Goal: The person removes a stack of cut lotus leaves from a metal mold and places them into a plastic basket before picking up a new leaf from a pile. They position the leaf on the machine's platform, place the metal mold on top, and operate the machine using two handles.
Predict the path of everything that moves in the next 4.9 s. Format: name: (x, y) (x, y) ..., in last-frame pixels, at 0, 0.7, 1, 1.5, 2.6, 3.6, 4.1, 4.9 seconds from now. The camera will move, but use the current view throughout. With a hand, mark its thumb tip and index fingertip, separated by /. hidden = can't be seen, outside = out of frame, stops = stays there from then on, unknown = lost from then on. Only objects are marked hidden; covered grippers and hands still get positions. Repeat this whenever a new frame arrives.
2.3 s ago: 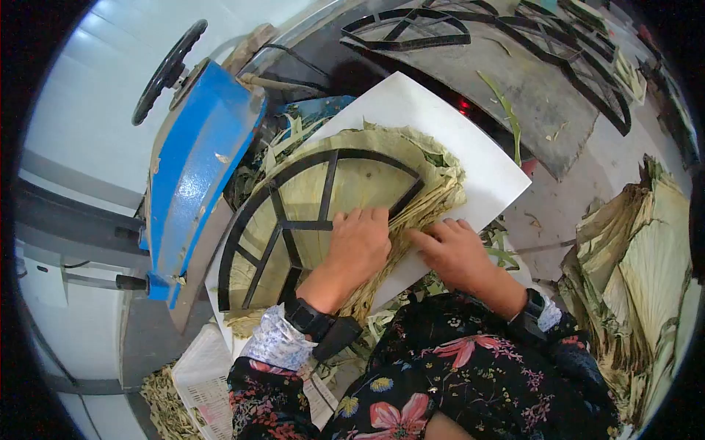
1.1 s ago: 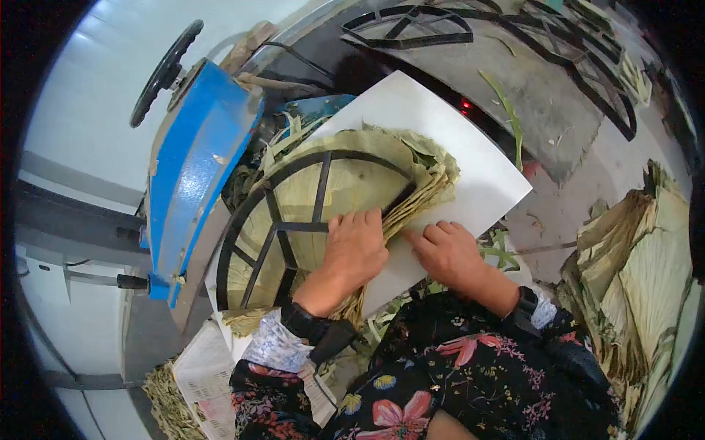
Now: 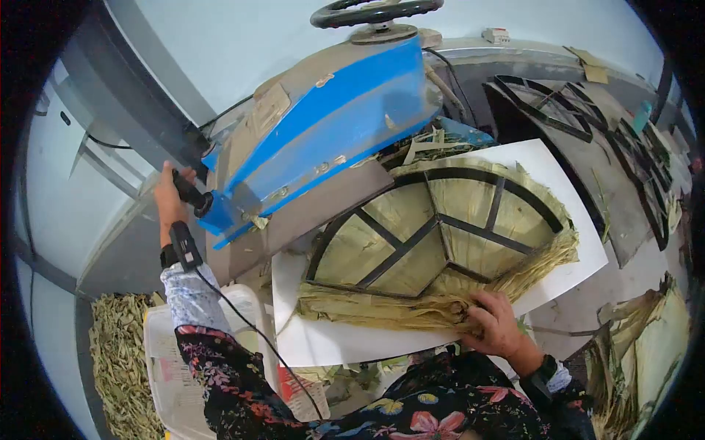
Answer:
blue press swing arm with handles: (314, 137) (321, 150) (325, 159) (346, 175) (330, 174) (409, 196) (439, 189) (451, 195)
left hand: (173, 161)/(180, 164) (166, 188)/(177, 192) (175, 203)/(188, 212) (199, 218)/(193, 228) (194, 207)/(183, 215) (159, 250)/(182, 230) (192, 238)/(203, 220) (213, 250)/(222, 231)
right hand: (467, 335)/(471, 310) (471, 333)/(469, 297) (466, 333)/(459, 306) (465, 337)/(452, 300) (472, 338)/(470, 307) (480, 335)/(459, 260) (424, 281)/(413, 311) (423, 287)/(410, 307)

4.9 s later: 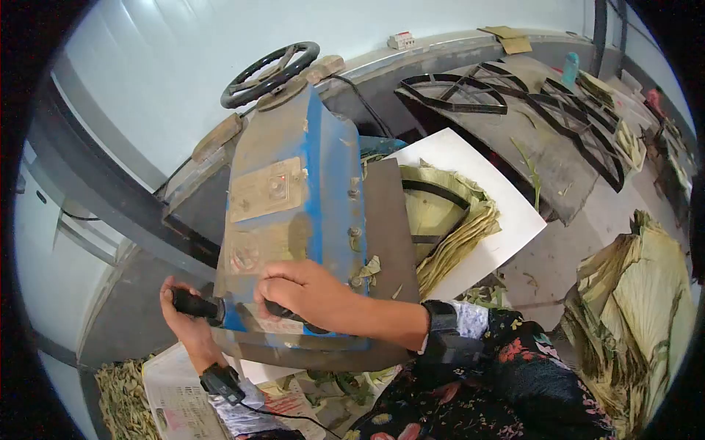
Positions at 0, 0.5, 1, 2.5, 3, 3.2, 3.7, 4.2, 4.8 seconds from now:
black fan-shaped metal mold: (432, 214) (432, 214) (432, 214) (432, 214) (432, 214) (432, 214) (432, 214) (432, 214) (340, 241)
blue press swing arm with handles: (297, 214) (316, 215) (364, 189) (327, 208) (263, 209) (242, 185) stops
lotus leaf trimmings: hidden hidden hidden hidden (414, 291) (407, 293) (404, 252) (351, 426) hidden
left hand: (166, 289)/(171, 275) (179, 294)/(198, 271) (280, 261)/(293, 234) (175, 294)/(175, 277) (224, 304)/(180, 290) (306, 332)/(281, 297) (339, 322)/(339, 298) outside (323, 276)/(328, 252)
right hand: (263, 286)/(264, 302) (397, 198)/(372, 223) (487, 112)/(475, 131) (377, 274)/(368, 215) (461, 189)/(483, 177) (456, 191)/(477, 176) (447, 120)/(445, 102) (401, 356)/(383, 354) (379, 242)/(374, 229)

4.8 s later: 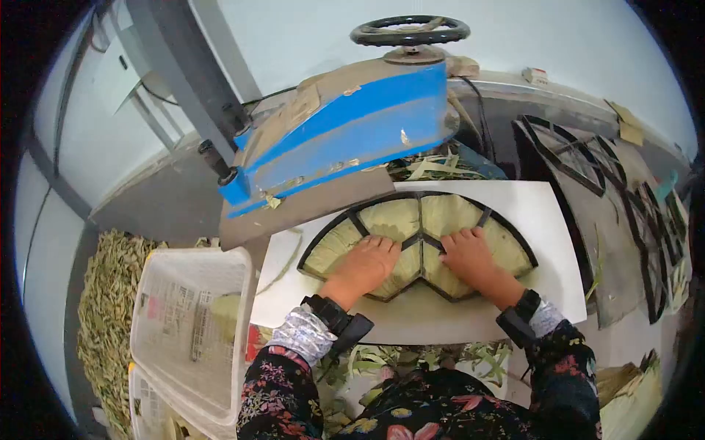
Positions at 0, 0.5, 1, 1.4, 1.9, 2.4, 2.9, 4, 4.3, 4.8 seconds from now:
black fan-shaped metal mold: (421, 240) (415, 274) (457, 228) (593, 245) (594, 232) (583, 192) stops
stack of cut lotus leaves: (468, 233) (468, 233) (468, 233) (479, 272) (395, 250) (357, 285) (353, 316) (192, 303) (201, 310) (201, 310)
stack of cut lotus leaves: (358, 242) (358, 242) (358, 242) (358, 242) (358, 242) (358, 242) (331, 364) (191, 311) (208, 316) (208, 316)
left hand: (383, 261)/(398, 242) (378, 300)/(404, 289) (484, 389)/(511, 362) (472, 327)/(482, 305) (381, 291)/(370, 269) (330, 353)/(309, 347) (328, 373)/(321, 355) (175, 331)/(174, 332) (196, 334)/(199, 325) outside/(388, 437)
right hand: (447, 256)/(449, 242) (443, 289)/(449, 279) (544, 271)/(550, 263) (616, 272)/(621, 265) (615, 247)/(623, 234) (386, 244)/(379, 213) (364, 297)/(368, 276) (379, 316)/(376, 294) (382, 316)/(369, 296) outside

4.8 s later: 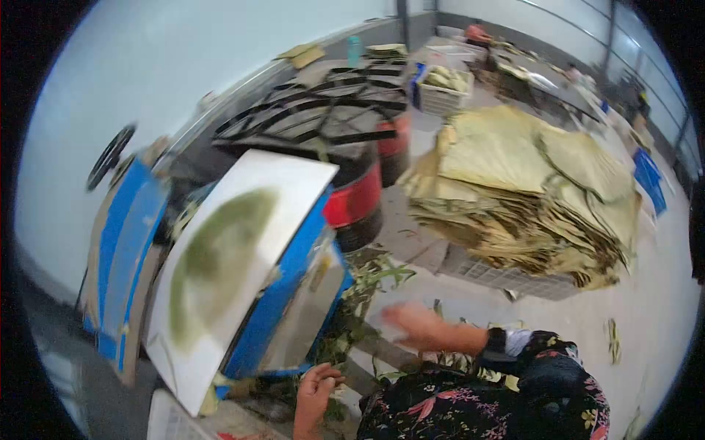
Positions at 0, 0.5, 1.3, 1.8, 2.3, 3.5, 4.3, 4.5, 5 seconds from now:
stack of whole folded lotus leaves: (496, 154) (509, 157) (510, 155) (511, 155) (339, 92) (135, 306) (218, 334) (217, 336) (191, 283)
left hand: (331, 378)/(328, 365) (437, 296)/(435, 288) (506, 194)/(512, 203) (492, 190)/(484, 183) (336, 235)/(308, 211) (208, 333)/(172, 303) (272, 399)/(259, 388) (275, 386)/(260, 374) (189, 419)/(183, 398)
right hand: (398, 345)/(383, 319) (539, 229)/(547, 190) (550, 202)/(556, 183) (529, 239)/(525, 217) (435, 179)/(394, 174) (185, 286)/(162, 276) (280, 277)/(273, 281) (266, 276)/(266, 273) (261, 190)/(263, 179)

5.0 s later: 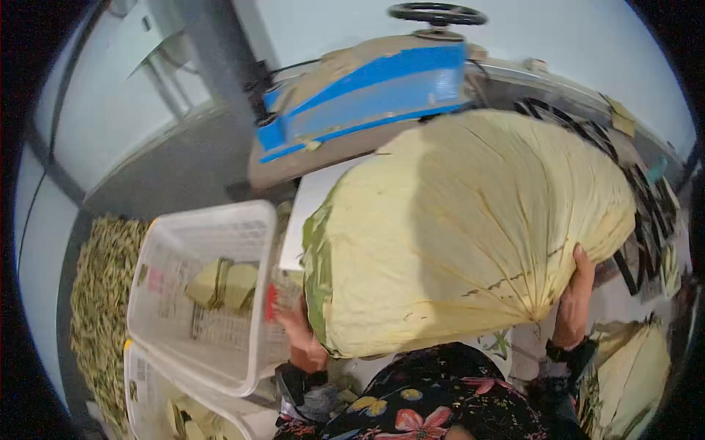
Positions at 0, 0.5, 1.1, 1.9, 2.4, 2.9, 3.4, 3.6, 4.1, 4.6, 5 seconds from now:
black fan-shaped metal mold: (637, 236) (637, 236) (637, 236) (637, 236) (637, 236) (605, 198) (593, 198) (540, 191) (444, 182) (488, 157) (503, 155)
stack of whole folded lotus leaves: (463, 231) (490, 177) (484, 159) (450, 222) (448, 215) (444, 225) (439, 221) stops
left hand: (296, 308)/(308, 276) (392, 237)/(378, 218) (401, 212)/(384, 197) (354, 215)/(356, 212) (417, 214)/(401, 177) (458, 279)/(466, 249) stops
right hand: (578, 246)/(576, 228) (577, 226)/(571, 207) (572, 206)/(562, 187) (518, 241)/(518, 233) (507, 235)/(506, 232) (613, 226)/(626, 219) (614, 233)/(618, 225) (586, 217)/(587, 206) (488, 198)/(490, 189) (488, 194)/(486, 189) (484, 195)/(483, 190)

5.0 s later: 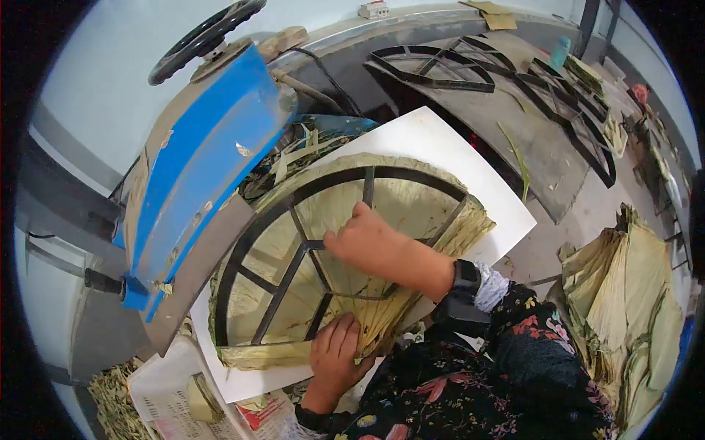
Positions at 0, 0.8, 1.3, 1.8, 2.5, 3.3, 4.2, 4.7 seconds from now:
black fan-shaped metal mold: (314, 247) (303, 266) (283, 301) (285, 302) (285, 304) (298, 288) (337, 257) (343, 251)
stack of whole folded lotus leaves: (331, 262) (331, 262) (331, 262) (331, 262) (331, 262) (331, 262) (344, 257) (351, 252)
left hand: (370, 352)/(358, 324) (369, 357)/(348, 327) (356, 379)/(350, 368) (342, 378)/(341, 361) (315, 353)/(329, 346) (339, 372)/(334, 368) (407, 285)/(409, 248) (407, 281)/(411, 244)
right hand: (350, 247)/(344, 243) (345, 261)/(330, 248) (351, 351)/(337, 333) (348, 349)/(335, 334) (349, 345)/(345, 337) (353, 342)/(349, 338) (449, 303)/(449, 283) (450, 300)/(448, 280)

